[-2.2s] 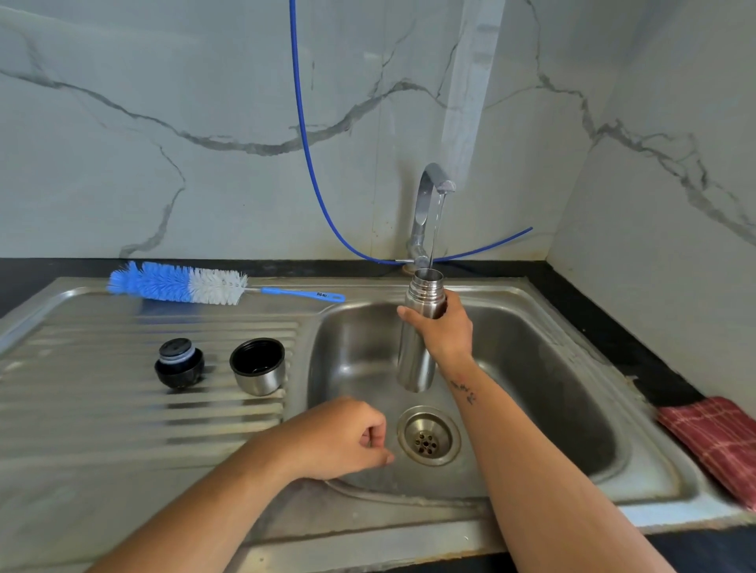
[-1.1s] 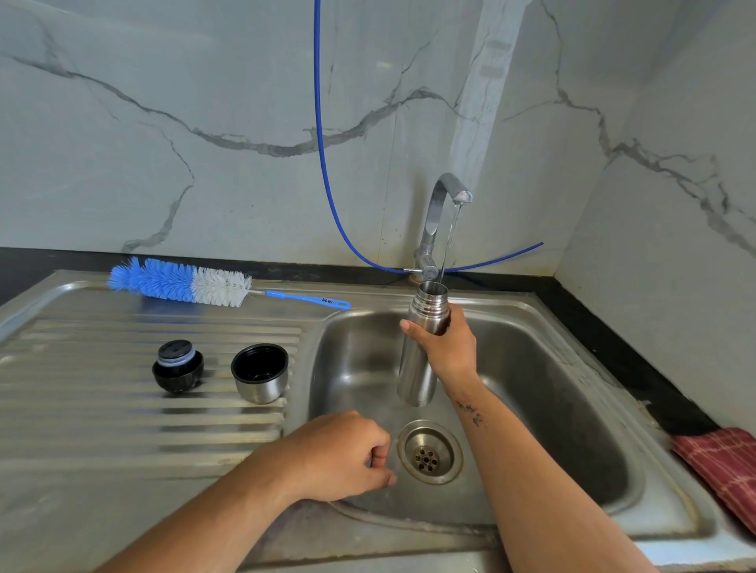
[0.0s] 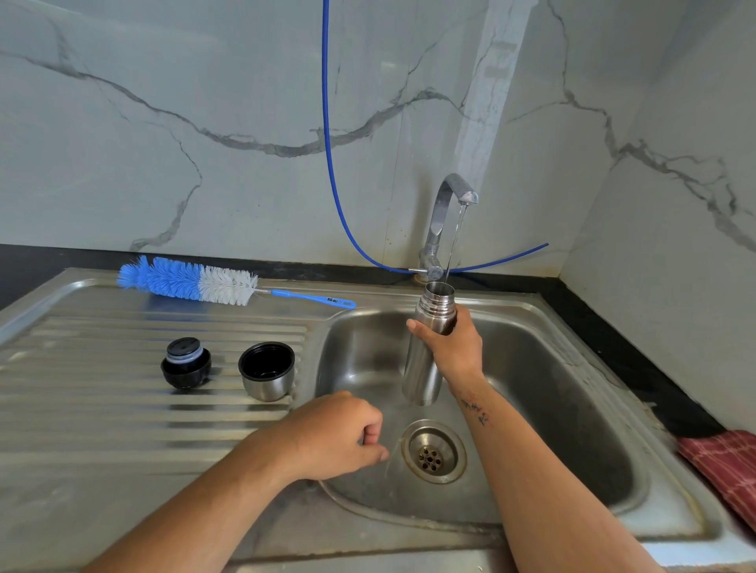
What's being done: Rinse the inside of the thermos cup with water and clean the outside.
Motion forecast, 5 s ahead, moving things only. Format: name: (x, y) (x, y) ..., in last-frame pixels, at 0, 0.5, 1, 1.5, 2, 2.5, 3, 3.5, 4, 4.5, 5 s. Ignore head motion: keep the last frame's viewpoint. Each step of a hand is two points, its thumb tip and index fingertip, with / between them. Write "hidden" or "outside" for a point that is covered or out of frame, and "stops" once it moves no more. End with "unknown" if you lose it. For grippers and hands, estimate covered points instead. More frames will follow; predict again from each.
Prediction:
stainless steel thermos body: (429, 344) (423, 351) (391, 356) (389, 348) (387, 356) (384, 378) (438, 372) (460, 361) (444, 338) (435, 341) (435, 375)
left hand: (390, 451)/(362, 451) (378, 438)/(349, 437) (358, 450)/(325, 449) (359, 454)/(329, 450) (361, 454)/(329, 452) (359, 454)/(328, 453) (356, 456)/(329, 458) (356, 462)/(331, 460) (354, 462)/(331, 461) (355, 461)/(330, 461) (368, 340)/(348, 365)
right hand: (411, 323)/(439, 308) (402, 334)/(430, 317) (374, 336)/(403, 323) (373, 336)/(400, 323) (371, 340)/(399, 328) (368, 349)/(395, 334) (398, 391)/(397, 342) (423, 384)/(400, 349) (399, 382)/(390, 355) (393, 386)/(376, 361) (390, 391)/(383, 330)

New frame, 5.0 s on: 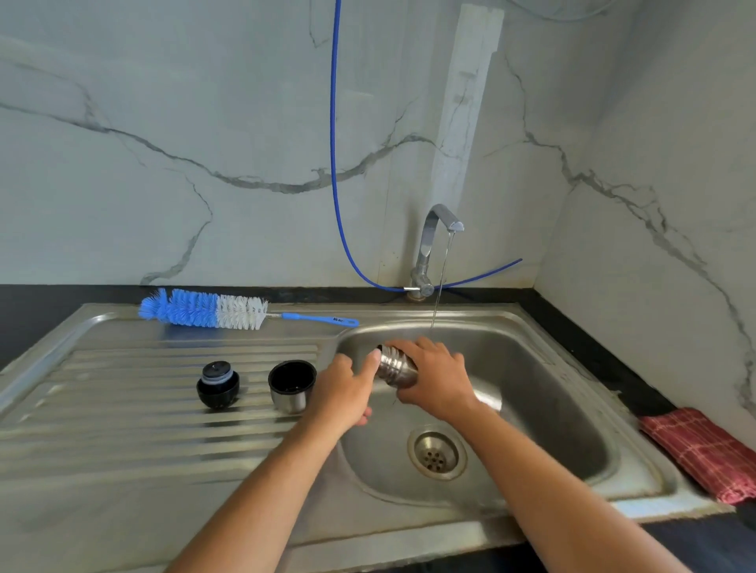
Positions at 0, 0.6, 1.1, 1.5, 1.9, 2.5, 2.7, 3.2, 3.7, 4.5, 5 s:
stainless steel thermos body: (437, 379) (401, 341) (399, 325) (412, 314) (430, 314) (443, 311) (436, 312) (417, 322) (420, 327) (414, 327) (420, 325)
left hand: (379, 352)/(361, 376) (368, 306)/(359, 328) (355, 313)/(357, 334) (355, 330)/(359, 332) (380, 339)/(385, 330) (394, 316)/(413, 336) (390, 309)/(404, 329) (366, 313)/(378, 325) (369, 318)/(379, 325) (373, 308)/(375, 313) (370, 308)/(378, 316)
right hand: (399, 397)/(389, 344) (460, 330)/(465, 322) (436, 313)/(429, 323) (444, 296)/(451, 293) (463, 288)/(479, 281) (481, 288)/(494, 284) (478, 290)/(488, 288) (431, 297)/(427, 294) (410, 304)/(404, 320) (452, 304)/(444, 319) (433, 301)/(423, 316)

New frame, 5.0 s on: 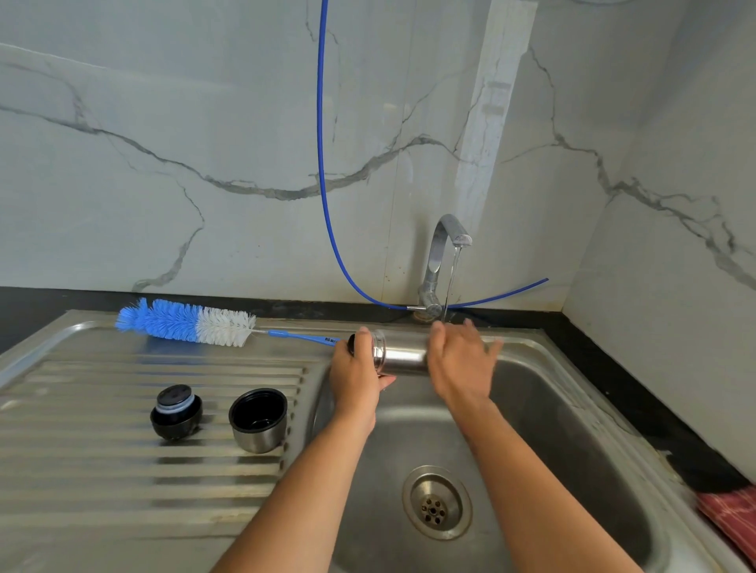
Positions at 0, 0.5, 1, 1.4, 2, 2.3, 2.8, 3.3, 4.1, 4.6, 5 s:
stainless steel thermos body: (419, 353) (422, 351) (417, 351) (417, 349) (417, 352) (414, 348) (415, 349) (414, 346) (411, 348) (410, 347) (400, 339)
left hand: (361, 331)/(371, 340) (361, 329)/(369, 338) (354, 328)/(362, 334) (358, 320)/(364, 329) (352, 322)/(361, 336) (360, 316)/(364, 334) (354, 324)/(361, 335) (348, 321)/(357, 338) (356, 319)/(362, 332) (352, 323)/(359, 336) (324, 351)/(341, 349)
right hand: (436, 326)/(425, 342) (413, 323)/(405, 336) (400, 328)/(389, 335) (469, 327)/(455, 346) (407, 321)/(408, 346) (407, 324)/(400, 334) (396, 327)/(387, 335) (471, 327)/(469, 326) (431, 321)/(424, 343) (407, 323)/(402, 343) (445, 296)/(451, 301)

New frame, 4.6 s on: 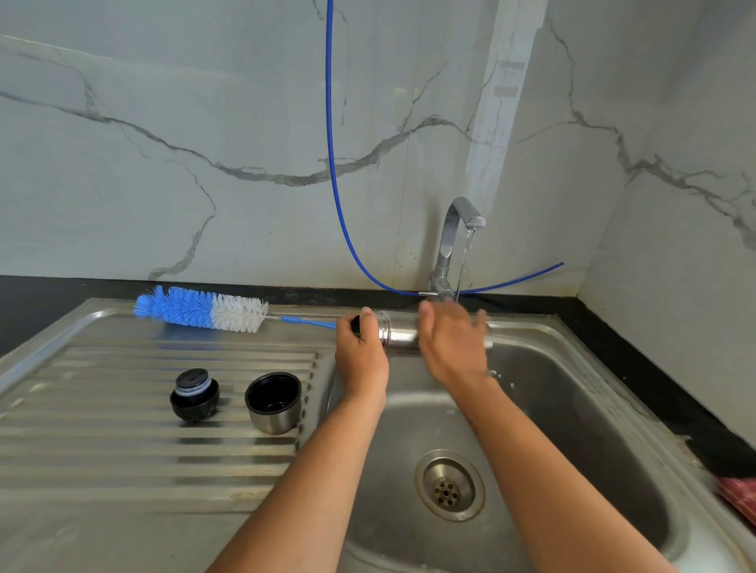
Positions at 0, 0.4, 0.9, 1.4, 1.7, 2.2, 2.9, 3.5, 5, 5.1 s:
stainless steel thermos body: (423, 332) (412, 324) (406, 330) (413, 325) (418, 325) (464, 328) (424, 331) (380, 322) (408, 323) (414, 324)
left hand: (364, 308)/(372, 321) (336, 336)/(354, 334) (346, 364)/(366, 357) (358, 364)/(379, 359) (358, 346)/(380, 346) (417, 328)/(422, 340) (366, 349)/(392, 352) (337, 369)/(359, 357) (354, 361)/(377, 357) (356, 358)/(379, 355)
right hand: (420, 308)/(414, 328) (458, 280)/(464, 286) (425, 270)/(449, 282) (430, 267)/(457, 265) (443, 268)/(465, 269) (504, 278)/(522, 292) (477, 269)/(469, 287) (435, 298)/(436, 286) (457, 285)/(448, 294) (473, 289)/(441, 303)

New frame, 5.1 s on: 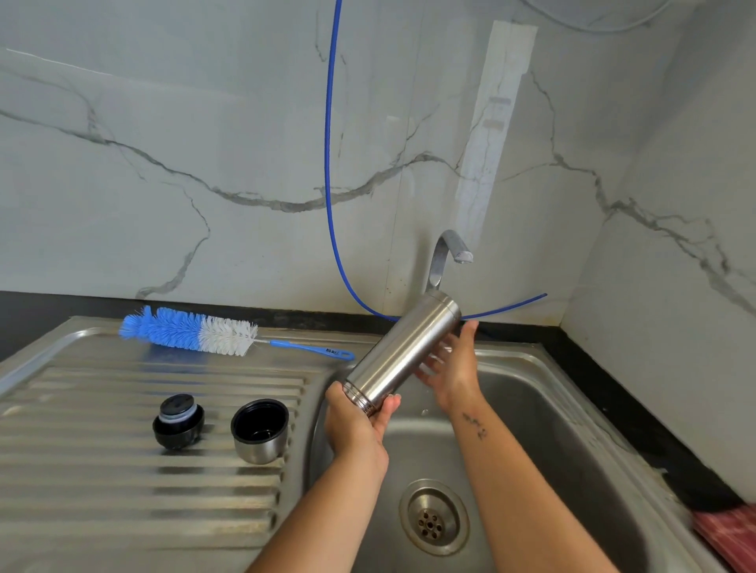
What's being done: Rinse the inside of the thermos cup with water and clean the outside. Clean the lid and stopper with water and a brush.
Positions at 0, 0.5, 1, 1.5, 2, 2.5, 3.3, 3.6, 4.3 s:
stainless steel thermos body: (403, 352) (442, 398) (418, 378) (428, 380) (427, 370) (149, 311) outside outside (14, 370)
left hand: (345, 385)/(368, 383) (423, 426)/(403, 403) (420, 453)/(398, 414) (418, 454)/(397, 419) (429, 460)/(395, 409) (131, 414)/(112, 336) (18, 416)/outside (20, 413)/outside outside
right hand: (461, 319)/(430, 331) (428, 373)/(465, 361) (390, 371)/(434, 362) (399, 372)/(439, 366) (388, 362)/(432, 341) (50, 311)/(140, 280) outside outside (47, 342)/(142, 291)

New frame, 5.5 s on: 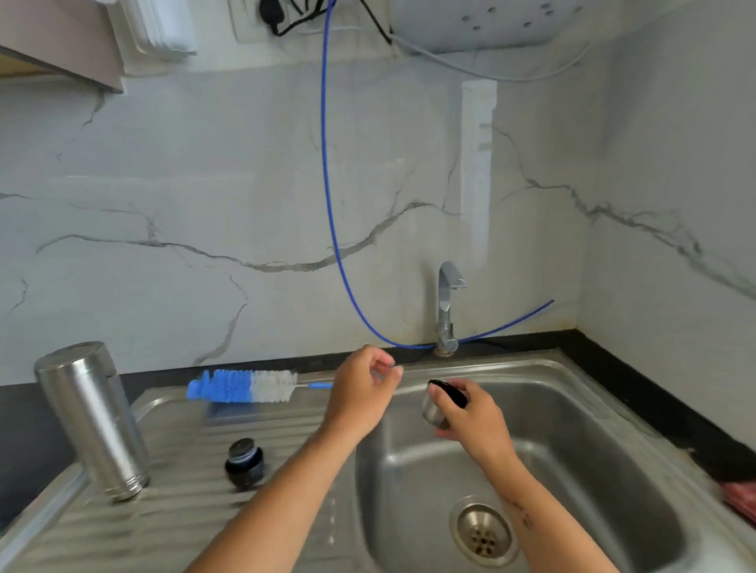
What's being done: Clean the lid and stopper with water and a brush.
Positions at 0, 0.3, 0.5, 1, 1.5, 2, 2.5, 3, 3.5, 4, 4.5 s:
steel cup lid with black interior: (443, 404) (452, 399) (458, 398) (457, 394) (467, 393) (455, 385) (429, 382) (423, 421) (423, 416) (425, 414) (448, 401)
blue and white bottle brush: (273, 386) (273, 386) (273, 386) (273, 386) (273, 386) (273, 386) (273, 386) (273, 386) (294, 380) (398, 298) (535, 297)
chrome faucet lever: (449, 333) (447, 330) (448, 330) (437, 343) stops
left hand: (402, 369)/(396, 365) (449, 324)/(439, 323) (457, 322)/(451, 325) (430, 344)/(429, 350) (394, 394)/(396, 394) (438, 396)/(422, 381) (448, 387)/(427, 381) (436, 416)/(427, 420) (442, 414)/(422, 415) (436, 414)/(423, 413) (467, 403)/(450, 397)
right hand: (428, 394)/(440, 388) (436, 406)/(456, 385) (442, 400)/(461, 386) (442, 397)/(465, 384) (467, 379)/(466, 393) (452, 370)/(454, 388) (443, 360)/(445, 391) (347, 381)/(351, 375) (377, 377)/(365, 374) (443, 359)/(445, 381) (535, 368)/(518, 375)

